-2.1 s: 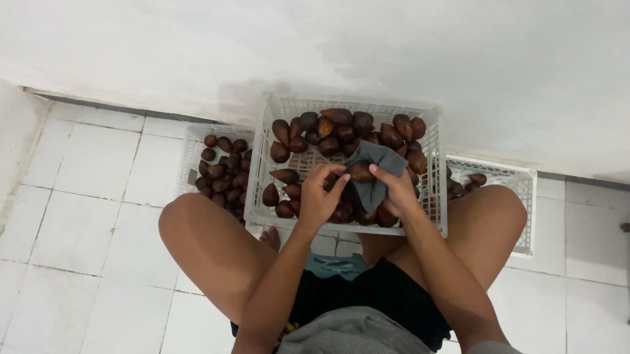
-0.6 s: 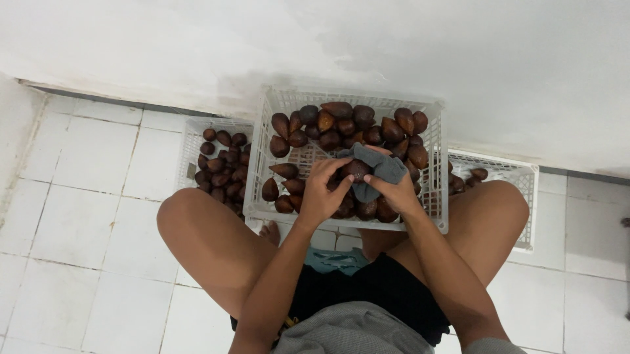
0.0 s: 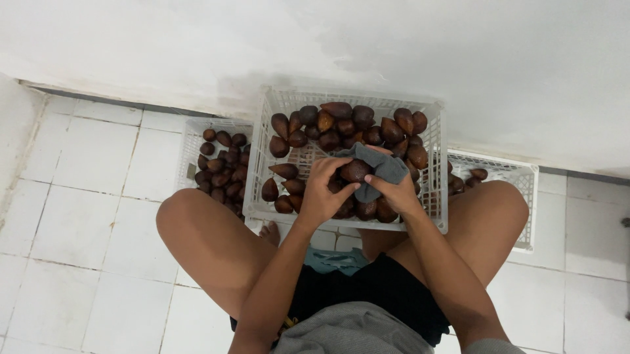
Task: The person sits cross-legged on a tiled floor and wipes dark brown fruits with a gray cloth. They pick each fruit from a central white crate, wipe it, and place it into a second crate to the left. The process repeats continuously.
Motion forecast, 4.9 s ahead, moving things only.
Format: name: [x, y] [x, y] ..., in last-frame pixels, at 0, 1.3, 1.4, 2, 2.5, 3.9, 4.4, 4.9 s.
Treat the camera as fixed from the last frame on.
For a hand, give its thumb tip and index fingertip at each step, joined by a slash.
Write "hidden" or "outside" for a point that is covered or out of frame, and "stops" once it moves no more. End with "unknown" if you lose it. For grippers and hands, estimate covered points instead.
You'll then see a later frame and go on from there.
gray cloth: [379, 167] [378, 168] [378, 167] [378, 167] [381, 168] [389, 178] [384, 185] [393, 182]
left hand: [358, 184]/[352, 159] [351, 173]/[353, 157] [353, 174]/[354, 156] [355, 177]/[346, 156] [351, 173]/[343, 151] [345, 173]/[343, 153] stops
right hand: [361, 169]/[364, 164] [366, 170]/[373, 165] [366, 170]/[372, 167] [358, 171]/[366, 156] [362, 172]/[374, 151] [389, 168]/[390, 157] [376, 176]/[376, 164] [385, 171]/[386, 162]

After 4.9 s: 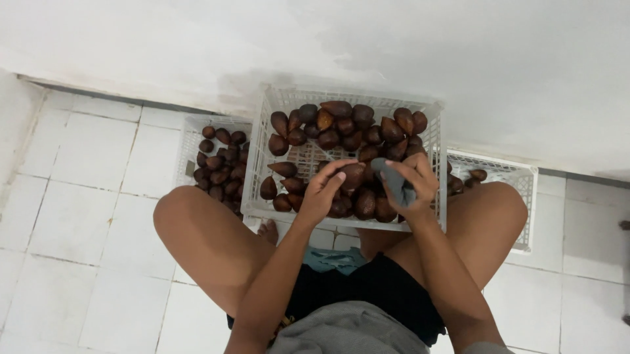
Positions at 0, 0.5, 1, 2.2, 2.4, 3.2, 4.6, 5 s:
gray cloth: [393, 180] [392, 180] [388, 175] [385, 178] [385, 177] [385, 176] [396, 156] [395, 157]
left hand: [344, 172]/[356, 161] [343, 169]/[357, 162] [342, 169]/[357, 162] [346, 175]/[354, 165] [347, 175]/[354, 165] [346, 173]/[355, 165] [359, 184]/[347, 161] [360, 184]/[349, 163]
right hand: [385, 169]/[386, 160] [391, 166]/[386, 154] [372, 170]/[374, 160] [368, 174]/[370, 165] [367, 174]/[370, 165] [366, 172]/[370, 165] [401, 158]/[415, 136] [398, 158]/[409, 138]

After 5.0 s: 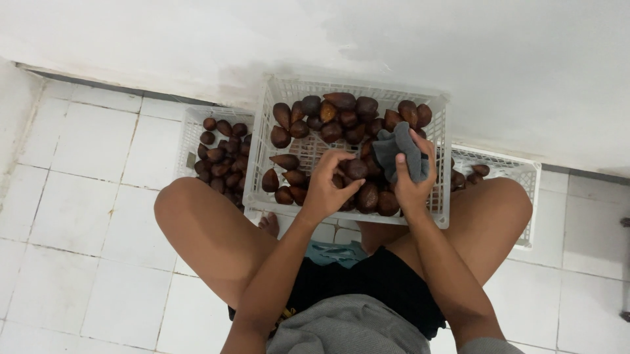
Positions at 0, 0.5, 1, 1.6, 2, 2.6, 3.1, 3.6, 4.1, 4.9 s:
gray cloth: [399, 150] [396, 154] [384, 164] [382, 162] [385, 158] [379, 160] [379, 159] [381, 158] stops
reddish-brown snake fruit: [354, 169] [355, 169] [356, 169] [350, 161] [350, 160] [332, 161] [336, 157] [343, 163] [340, 170] [337, 175]
left hand: [363, 178]/[353, 157] [363, 178]/[357, 156] [364, 180]/[350, 156] [360, 173]/[348, 143] [357, 170]/[346, 144] [320, 152]/[331, 144] [346, 165]/[338, 136] [352, 169]/[351, 146] [353, 163]/[354, 156] [339, 163]/[351, 165]
right hand: [402, 152]/[413, 131] [398, 151]/[404, 136] [375, 166]/[380, 149] [377, 157]/[375, 141] [386, 145]/[383, 142] [385, 146]/[382, 146] [385, 146]/[385, 144] [391, 149]/[390, 146] [385, 151]/[391, 146] [383, 150]/[388, 147]

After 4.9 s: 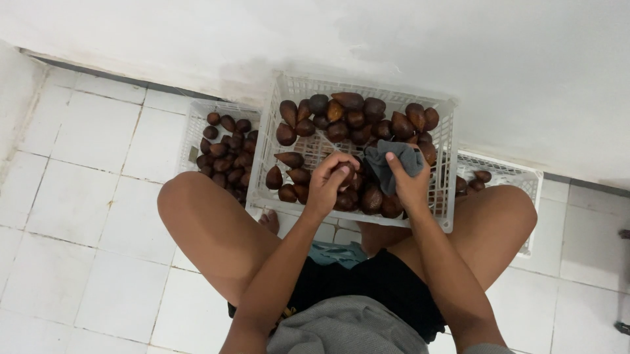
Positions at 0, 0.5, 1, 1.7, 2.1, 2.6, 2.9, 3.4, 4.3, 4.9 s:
gray cloth: [391, 162] [391, 163] [391, 162] [391, 162] [391, 162] [391, 161] [391, 162] [408, 168] [340, 188] [127, 149]
reddish-brown snake fruit: [344, 174] [345, 176] [345, 179] [344, 179] [342, 179] [342, 179] [354, 168] [378, 192] [323, 203] [108, 154]
left hand: [347, 162]/[358, 165] [348, 167]/[356, 168] [351, 172]/[361, 175] [348, 170]/[359, 176] [344, 167]/[355, 175] [341, 168]/[353, 174] [357, 172]/[353, 160] [381, 199]/[374, 174] [340, 219]/[326, 171] [121, 163]/[95, 140]
right hand: [390, 151]/[395, 148] [388, 150]/[394, 148] [388, 150]/[394, 148] [389, 151]/[394, 148] [389, 151]/[394, 147] [388, 150]/[393, 148] [399, 181]/[397, 144] [422, 162]/[402, 177] [338, 177]/[344, 187] [97, 134]/[147, 133]

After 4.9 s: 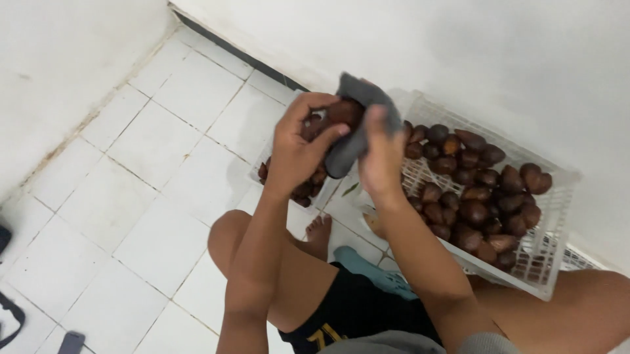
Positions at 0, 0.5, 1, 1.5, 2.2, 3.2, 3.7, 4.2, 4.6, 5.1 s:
gray cloth: [362, 116] [292, 132] [298, 185] [297, 159] [306, 157] [377, 156] [514, 189] [597, 203] [613, 200] [606, 219]
dark brown snake fruit: [438, 134] [438, 134] [438, 134] [438, 134] [438, 134] [438, 134] [438, 134] [440, 134] [443, 131] [519, 168]
left hand: [349, 126]/[336, 99] [274, 103]/[272, 95] [252, 76]/[256, 75] [272, 81]/[269, 76] [280, 81]/[278, 77] [385, 151]/[380, 131] [470, 183]/[464, 167] [451, 143]/[435, 126] [463, 141]/[449, 123] [539, 178]/[545, 154]
right hand: [369, 95]/[371, 109] [289, 112]/[292, 113] [304, 159]/[312, 175] [303, 132]/[310, 151] [311, 139]/[317, 154] [398, 132]/[436, 111] [507, 197]/[531, 180] [604, 210]/[614, 201] [620, 205]/[628, 199] [607, 229]/[619, 219]

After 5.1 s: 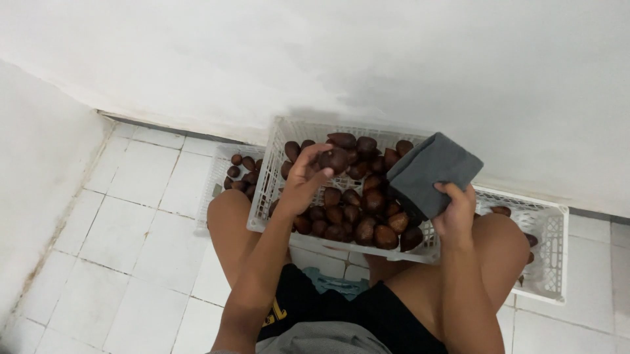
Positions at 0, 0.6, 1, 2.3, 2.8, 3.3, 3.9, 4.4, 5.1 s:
gray cloth: [434, 175] [364, 183] [391, 187] [362, 195] [377, 188] [377, 190] [377, 193] stops
dark brown snake fruit: [334, 160] [346, 196] [365, 209] [356, 214] [347, 195] [351, 195] [346, 193] stops
left hand: [330, 167]/[329, 146] [356, 200]/[349, 176] [364, 214]/[355, 183] [357, 221]/[358, 207] [342, 198]/[340, 183] [346, 203]/[342, 182] [341, 206]/[335, 181] stops
right hand: [434, 184]/[448, 170] [385, 211]/[385, 185] [416, 162]/[393, 168] [366, 189]/[356, 188] [378, 199]/[371, 192] [392, 172]/[377, 179] [393, 176]/[379, 178] [394, 177]/[380, 176] [389, 177]/[376, 178]

